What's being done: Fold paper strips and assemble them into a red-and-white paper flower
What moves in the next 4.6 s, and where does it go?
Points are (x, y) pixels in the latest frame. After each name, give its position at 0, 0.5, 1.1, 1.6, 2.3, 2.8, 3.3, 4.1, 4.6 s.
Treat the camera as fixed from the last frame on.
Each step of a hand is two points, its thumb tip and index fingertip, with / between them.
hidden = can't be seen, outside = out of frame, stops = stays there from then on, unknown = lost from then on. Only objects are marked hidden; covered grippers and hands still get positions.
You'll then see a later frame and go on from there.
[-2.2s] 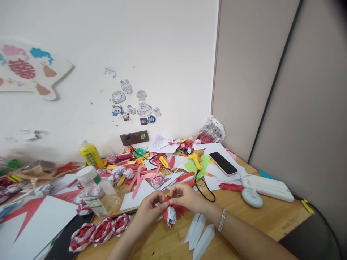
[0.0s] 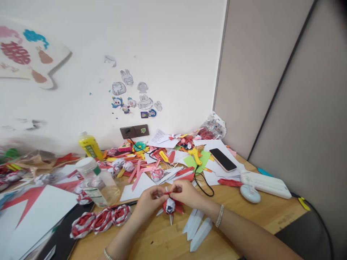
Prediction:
red-and-white paper flower: (170, 205) (169, 207) (169, 210) (168, 209) (164, 206) (165, 202) (164, 201) (170, 195) (170, 195)
left hand: (169, 195)/(167, 194) (170, 198)/(168, 200) (170, 200)/(168, 203) (168, 201)/(167, 202) (167, 190)/(164, 194) (164, 187)/(164, 191) (162, 186)/(162, 191) (165, 186)/(165, 186) (165, 193)/(166, 190)
right hand: (170, 195)/(170, 195) (170, 197)/(171, 197) (168, 201)/(171, 200) (171, 200)/(171, 202) (167, 199)/(162, 202) (169, 190)/(162, 193) (166, 193)/(160, 195) (169, 187)/(170, 184) (169, 190)/(168, 189)

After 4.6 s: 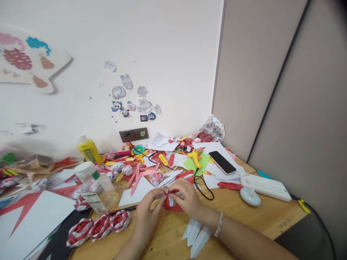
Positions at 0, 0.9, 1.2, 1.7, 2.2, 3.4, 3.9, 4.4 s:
red-and-white paper flower: (169, 199) (172, 215) (171, 214) (169, 212) (170, 214) (168, 216) (167, 215) (166, 213)
left hand: (165, 197)/(165, 195) (170, 201)/(168, 203) (171, 201)/(168, 203) (167, 199)/(168, 204) (170, 204)/(167, 205) (168, 206)/(166, 209) (169, 200)/(167, 207) (167, 198)/(164, 203)
right hand: (169, 194)/(168, 193) (168, 207)/(172, 200) (169, 206)/(172, 201) (169, 201)/(169, 202) (168, 208)/(169, 202) (170, 209)/(167, 207) (169, 205)/(164, 206) (170, 204)/(161, 205)

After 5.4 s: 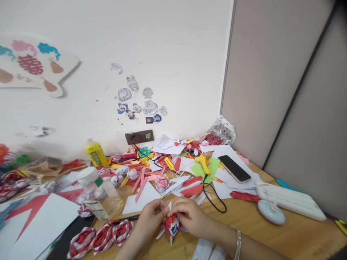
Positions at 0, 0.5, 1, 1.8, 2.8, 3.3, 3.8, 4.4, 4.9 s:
red-and-white paper flower: (172, 224) (173, 221) (177, 209) (175, 212) (178, 227) (178, 225) (178, 230) (177, 231) (173, 224)
left hand: (174, 206)/(168, 211) (172, 202)/(168, 208) (172, 198)/(171, 196) (172, 206)/(171, 207) (178, 211)/(176, 215) (178, 212)/(175, 215) (174, 221)/(173, 222) (172, 221)/(172, 225) (174, 207)/(175, 211)
right hand: (178, 212)/(166, 218) (180, 211)/(167, 217) (178, 198)/(178, 196) (176, 205)/(178, 203) (175, 218)/(179, 210) (173, 217)/(179, 210) (177, 220)/(179, 217) (180, 218)/(176, 220) (178, 212)/(174, 213)

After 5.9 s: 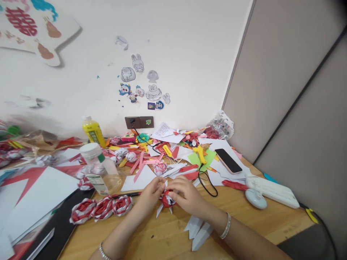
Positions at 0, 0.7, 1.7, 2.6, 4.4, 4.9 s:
red-and-white paper flower: (168, 199) (168, 196) (168, 197) (168, 181) (151, 175) (150, 175)
right hand: (168, 193)/(163, 192) (165, 199)/(163, 192) (167, 196)/(165, 198) (177, 176)/(175, 180) (178, 159)/(176, 161) (180, 138)/(181, 138)

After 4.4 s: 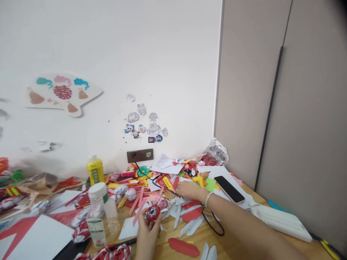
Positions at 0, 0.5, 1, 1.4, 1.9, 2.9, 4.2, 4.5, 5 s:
red-and-white paper flower: (153, 213) (152, 214) (164, 215) (170, 219) (171, 215) (168, 218) stops
thin wooden stick: hidden (170, 182) (182, 197) (188, 204) (191, 205) (192, 210) (194, 214) stops
left hand: (161, 212)/(151, 208) (161, 212)/(151, 209) (166, 223)/(164, 208) (172, 226)/(161, 208) (168, 221)/(163, 208) (169, 226)/(163, 213) (173, 222)/(164, 213) stops
right hand: (180, 192)/(178, 194) (180, 168)/(181, 168) (182, 191)/(175, 187) (176, 210)/(173, 213) (176, 208)/(171, 209) (174, 213)/(169, 213) (173, 212)/(173, 211) (173, 212)/(173, 215) (173, 212)/(173, 216)

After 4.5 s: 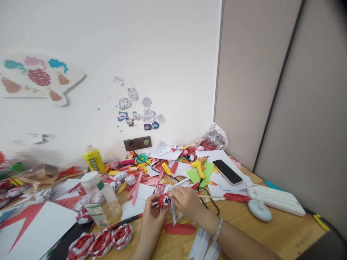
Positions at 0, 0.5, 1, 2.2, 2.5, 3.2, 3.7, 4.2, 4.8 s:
red-and-white paper flower: (164, 201) (165, 202) (164, 201) (165, 201) (165, 201) (163, 198) (163, 194) (158, 199) (163, 202)
left hand: (169, 205)/(161, 197) (170, 205)/(162, 197) (169, 205)/(161, 197) (168, 205)/(162, 198) (168, 206)/(161, 197) (168, 203)/(161, 195) (164, 201)/(158, 188) (166, 201)/(156, 192) (169, 205)/(161, 195)
right hand: (170, 196)/(170, 198) (170, 196)/(170, 199) (170, 195)/(171, 198) (171, 196)/(171, 198) (171, 195)/(171, 198) (173, 197)/(166, 194) (174, 192)/(169, 191) (170, 201)/(166, 200) (169, 196)/(168, 199)

